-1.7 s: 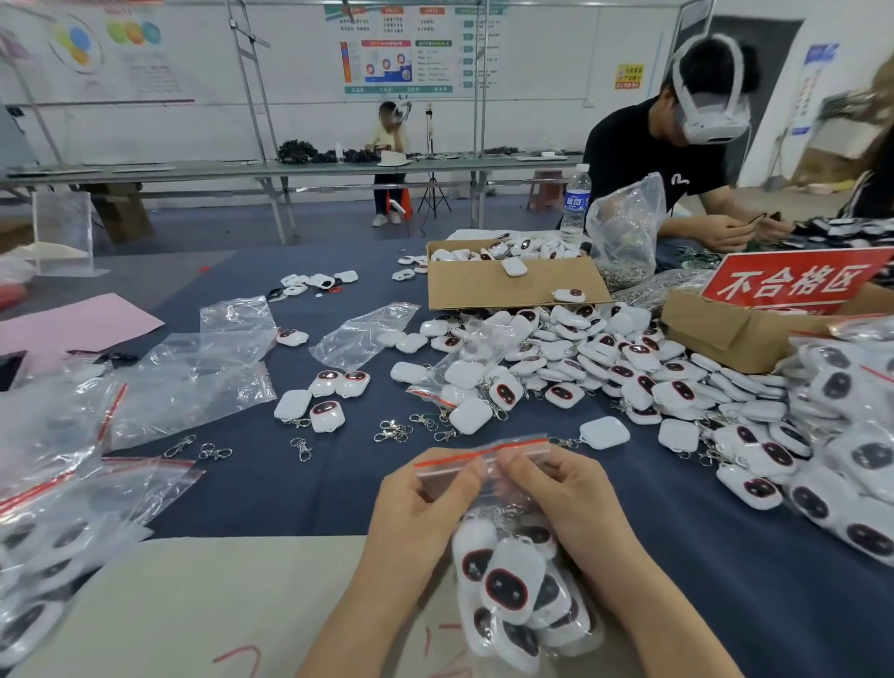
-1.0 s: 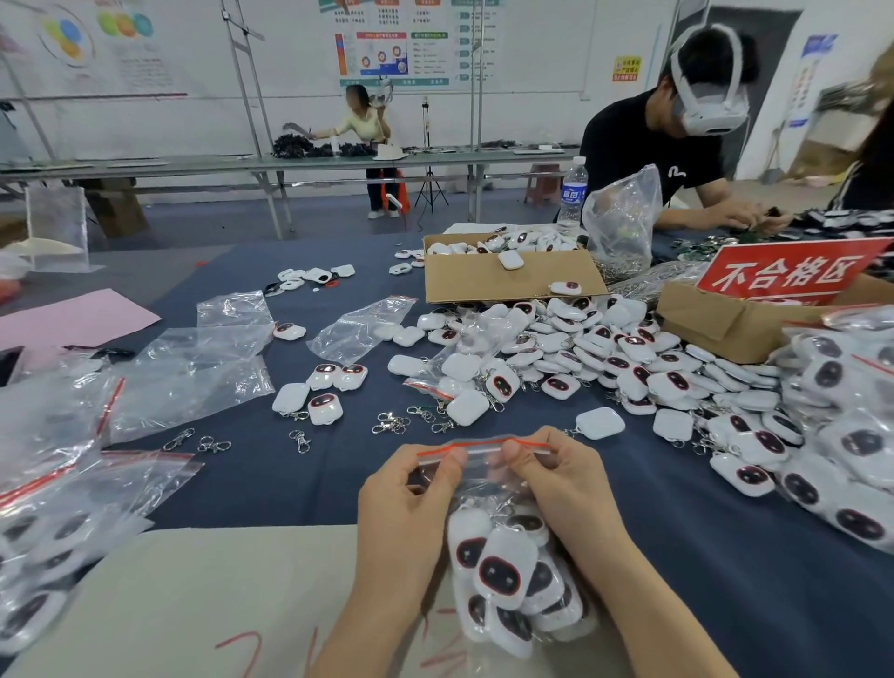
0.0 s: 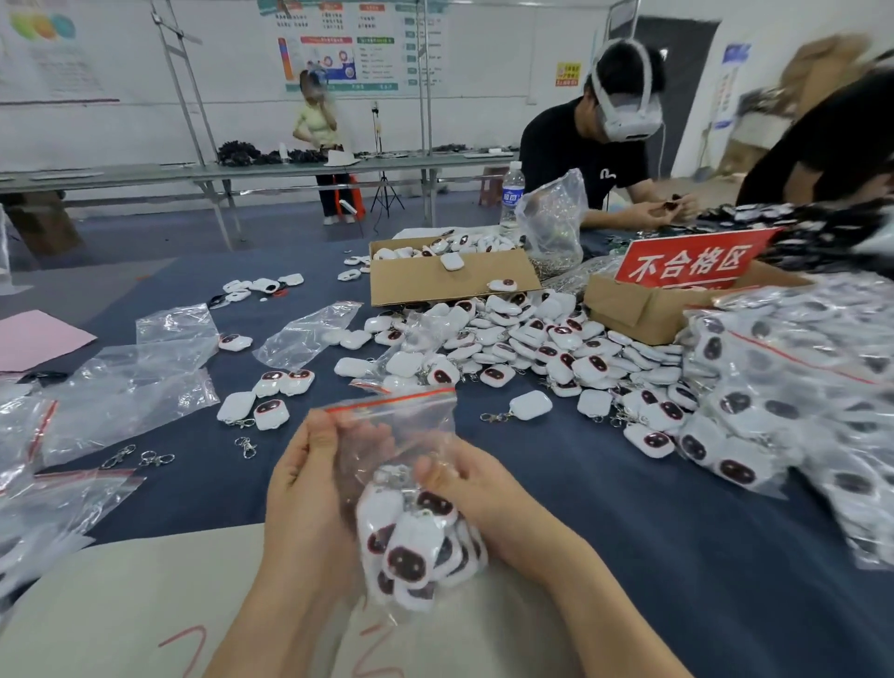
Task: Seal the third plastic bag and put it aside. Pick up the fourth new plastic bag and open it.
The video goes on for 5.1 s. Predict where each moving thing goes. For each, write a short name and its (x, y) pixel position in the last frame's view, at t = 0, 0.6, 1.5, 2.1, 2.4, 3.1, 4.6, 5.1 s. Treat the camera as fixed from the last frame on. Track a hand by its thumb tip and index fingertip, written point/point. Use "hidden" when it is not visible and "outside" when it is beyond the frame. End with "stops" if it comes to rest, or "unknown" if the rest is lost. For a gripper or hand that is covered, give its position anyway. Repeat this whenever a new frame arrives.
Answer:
clear zip bag filled with remotes: (409, 506) (783, 291) (802, 305) stops
clear zip bag with red seal: (128, 412) (128, 412) (128, 412) (136, 405) (386, 372) (551, 434) (558, 534) (563, 530)
left hand: (323, 409)/(362, 422) (430, 372)/(472, 374) (319, 428)/(334, 416) (182, 398)/(186, 393) (343, 374)/(366, 367) (485, 444)/(503, 463) (513, 505)/(528, 515) (468, 486)/(490, 455)
right hand: (397, 467)/(392, 447) (864, 229)/(776, 254) (377, 418)/(358, 414) (399, 412)/(380, 407) (447, 345)/(399, 369) (616, 408)/(638, 402) (512, 416)/(510, 463) (531, 405)/(540, 452)

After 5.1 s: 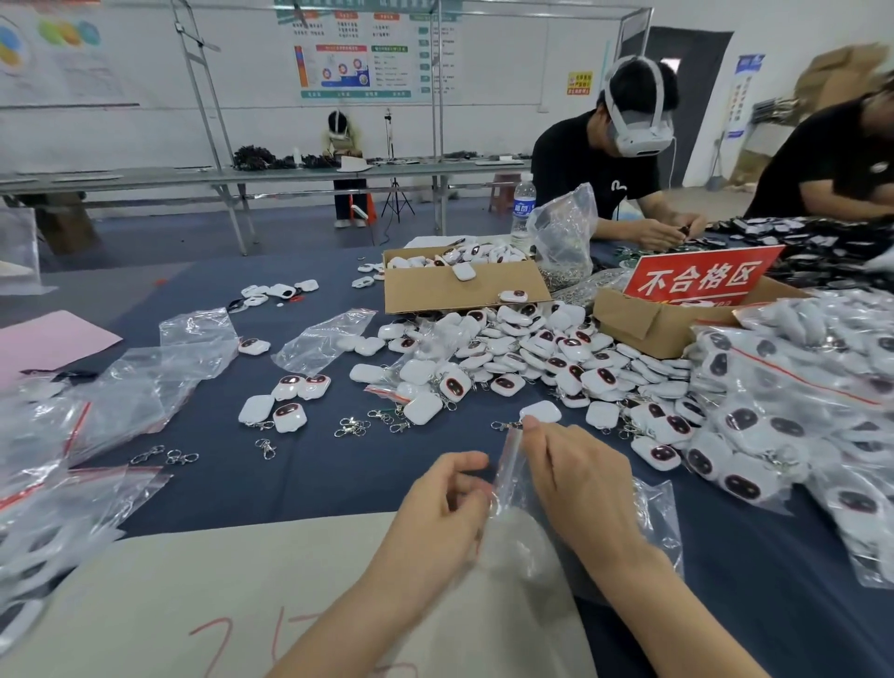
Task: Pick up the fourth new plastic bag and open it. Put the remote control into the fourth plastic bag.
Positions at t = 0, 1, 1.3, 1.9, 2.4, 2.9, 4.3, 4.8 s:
clear zip bag with red seal: (566, 538) (570, 561) (556, 520) stops
white keychain remote: hidden hidden hidden hidden hidden (487, 363) (469, 402) (469, 405)
bunch of white keychain remotes: (514, 343) (514, 343) (514, 343) (505, 352) (510, 385) (495, 407) (451, 390) (451, 390)
left hand: (476, 494)/(497, 464) (486, 478)/(495, 498) (492, 407)/(483, 364) (530, 308)/(503, 302) (552, 342)/(538, 347) (488, 364)/(496, 355) (465, 398)/(476, 391) (468, 400)/(477, 394)
right hand: (538, 417)/(545, 462) (496, 446)/(510, 486) (513, 396)/(503, 413) (553, 382)/(547, 372) (557, 377)/(554, 369) (535, 373)/(519, 393) (475, 396)/(467, 376) (472, 398)/(466, 380)

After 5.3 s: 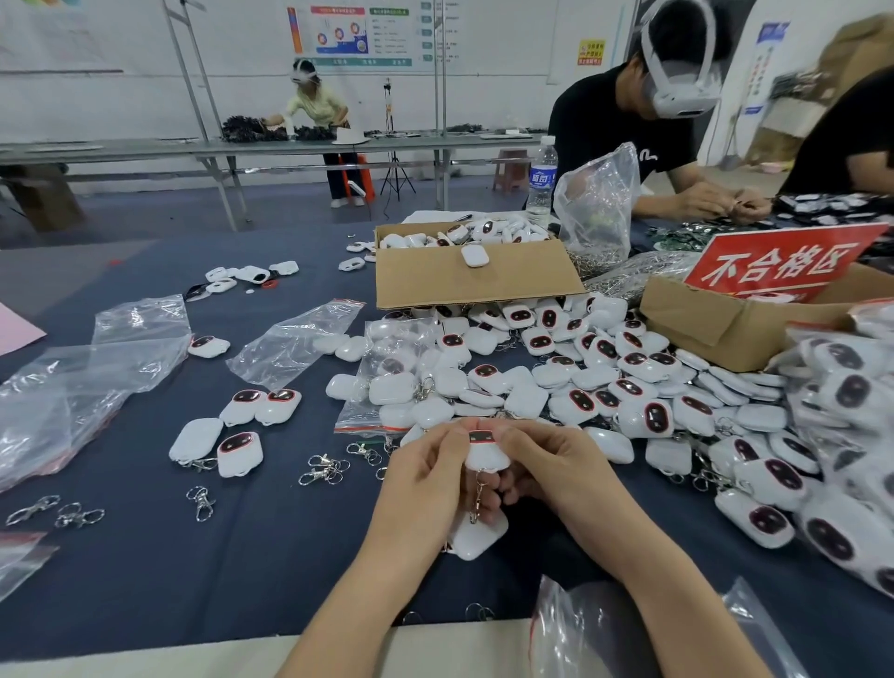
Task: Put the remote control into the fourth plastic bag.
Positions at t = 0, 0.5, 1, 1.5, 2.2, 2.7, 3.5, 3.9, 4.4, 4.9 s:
white keychain remote: (483, 449) (498, 467) (497, 459) (441, 199) hidden hidden hidden hidden hidden hidden
white keychain remote: hidden hidden hidden (505, 447) (505, 447) (499, 454) (481, 430) (485, 436) (493, 437) (493, 431)
left hand: (462, 433)/(506, 434) (481, 436)/(506, 435) (477, 437)/(500, 432) (431, 179)/(437, 193) (495, 478)/(480, 433) (478, 421)/(488, 415) (469, 419)/(489, 418) (476, 421)/(497, 417) (488, 423)/(505, 410) (491, 445)/(503, 403)
right hand: (493, 429)/(467, 430) (504, 442)/(486, 451) (499, 439)/(481, 439) (526, 421)/(534, 385) (546, 426)/(527, 406) (518, 429)/(502, 429) (496, 424)/(491, 427) (497, 425)/(490, 428) (500, 420)/(493, 431) (506, 419)/(495, 424)

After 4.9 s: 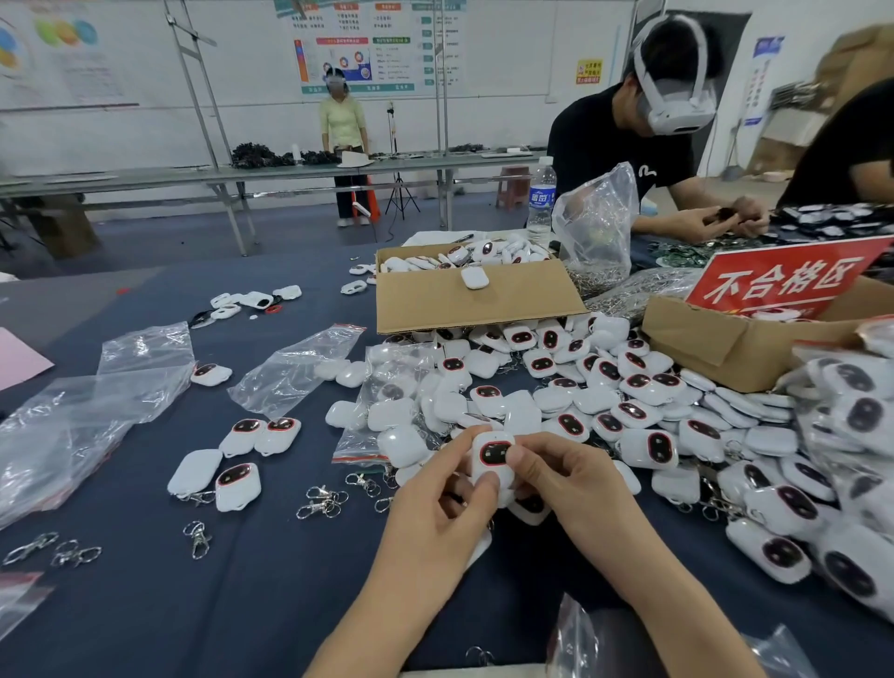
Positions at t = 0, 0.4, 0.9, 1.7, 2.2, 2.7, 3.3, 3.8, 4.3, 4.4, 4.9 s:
clear zip bag with red seal: (624, 644) (624, 644) (624, 644) (624, 644) (624, 644) (624, 644) (624, 644) (624, 644) outside outside outside
white keychain remote: (493, 460) (490, 463) (496, 459) (487, 463) (478, 462) (493, 460) (493, 471) (482, 472) (504, 610) (517, 623) (534, 617)
left hand: (491, 476)/(502, 432) (488, 476)/(502, 437) (490, 465)/(508, 447) (470, 463)/(487, 444) (458, 445)/(474, 432) (478, 465)/(500, 436) (474, 460)/(503, 448) (461, 447)/(485, 460) (490, 583)/(521, 612) (506, 594)/(533, 613) (523, 575)/(535, 605)
right hand: (506, 448)/(494, 453) (506, 455)/(496, 459) (502, 461)/(491, 444) (503, 466)/(485, 433) (500, 459)/(482, 448) (512, 441)/(501, 451) (510, 445)/(501, 456) (516, 446)/(495, 466) (505, 509)/(543, 597) (511, 487)/(519, 571) (536, 456)/(530, 550)

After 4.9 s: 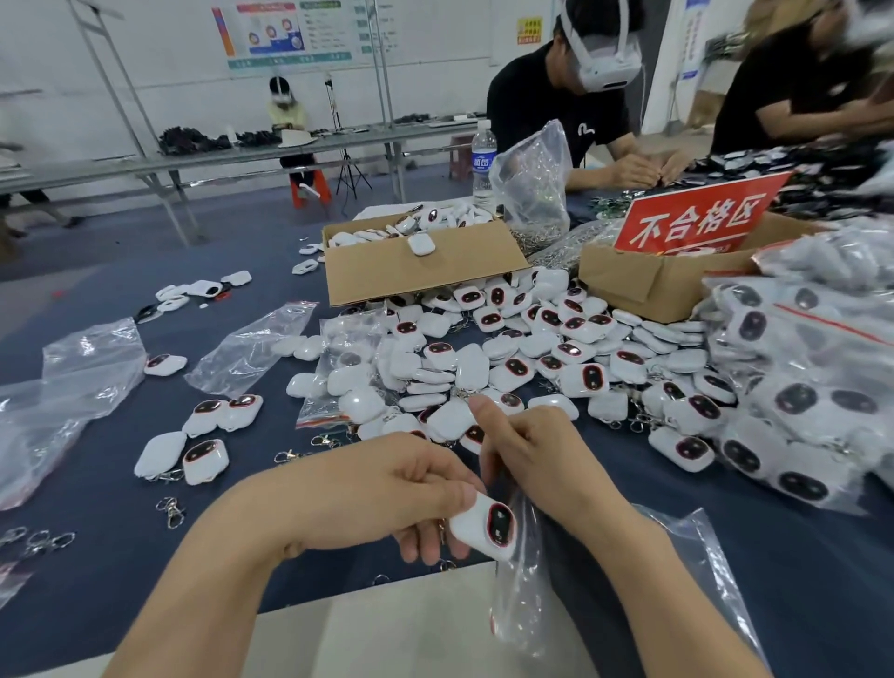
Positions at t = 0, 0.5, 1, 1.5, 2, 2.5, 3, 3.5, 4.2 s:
clear zip bag with red seal: (601, 584) (603, 586) (628, 571) (605, 576) (596, 568) stops
white keychain remote: (485, 526) (520, 548) (585, 597) (593, 611) stops
white keychain remote: (419, 467) (419, 467) (419, 467) (424, 472) (448, 413) (445, 412) (449, 410) (447, 408) (445, 403)
left hand: (469, 489)/(482, 514) (508, 505)/(525, 514) (553, 509)/(535, 552) (450, 498)/(431, 460) (441, 401)/(470, 396) (435, 407)/(463, 393) (439, 407)/(464, 386) (449, 419)/(467, 390) (447, 415)/(449, 401)
right hand: (476, 391)/(480, 475) (481, 389)/(508, 467) (534, 360)/(555, 443) (480, 385)/(472, 443) (466, 396)/(443, 407) (457, 406)/(446, 411) (459, 400)/(454, 413) (459, 401)/(449, 409) (457, 407)/(452, 381)

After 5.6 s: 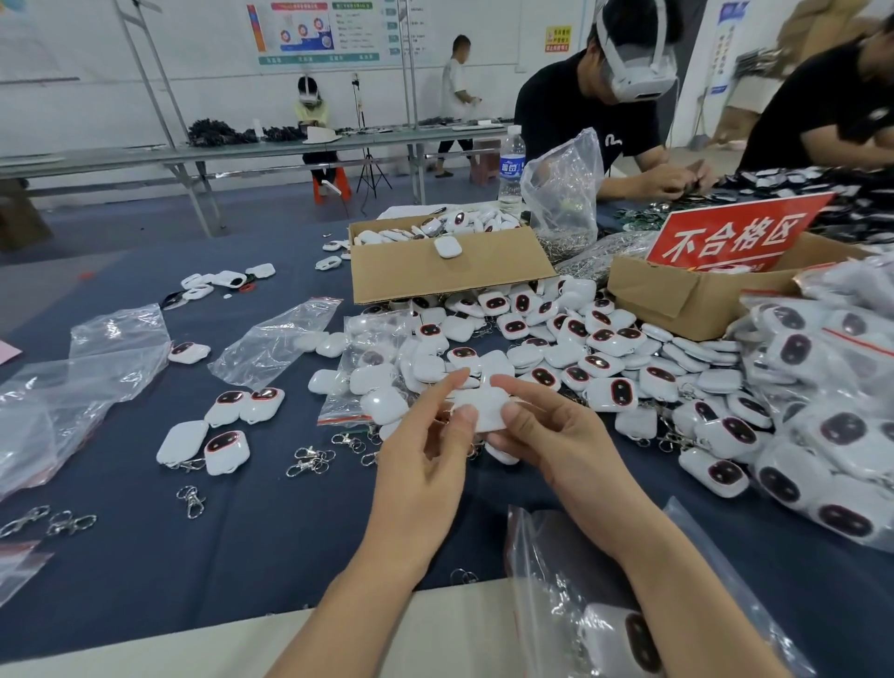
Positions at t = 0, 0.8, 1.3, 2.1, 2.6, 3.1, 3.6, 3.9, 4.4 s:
clear zip bag with red seal: (622, 594) (632, 606) (646, 583) (645, 562) (652, 567) (652, 595) (625, 597) stops
white keychain remote: (620, 642) (622, 639) (621, 615) (596, 598) (608, 609) (613, 644) stops
white keychain remote: (481, 408) (479, 559) (557, 541) (556, 544) (571, 557) (583, 577) stops
white keychain remote: hidden (432, 442) (432, 442) (432, 442) (432, 442) (432, 442) (434, 441) (446, 418) (470, 422)
left hand: (471, 408)/(475, 373) (457, 523)/(453, 587) (504, 524)/(546, 510) (515, 480)/(521, 439) (546, 520)/(550, 444) (537, 533)/(556, 473) (447, 444)/(416, 417) (458, 430)/(431, 415) (471, 424)/(476, 408)
right hand: (506, 405)/(489, 375) (477, 432)/(488, 476) (496, 422)/(508, 462) (526, 385)/(528, 437) (538, 384)/(533, 426) (528, 390)/(513, 435) (485, 410)/(474, 447) (468, 416)/(461, 419) (487, 413)/(471, 402)

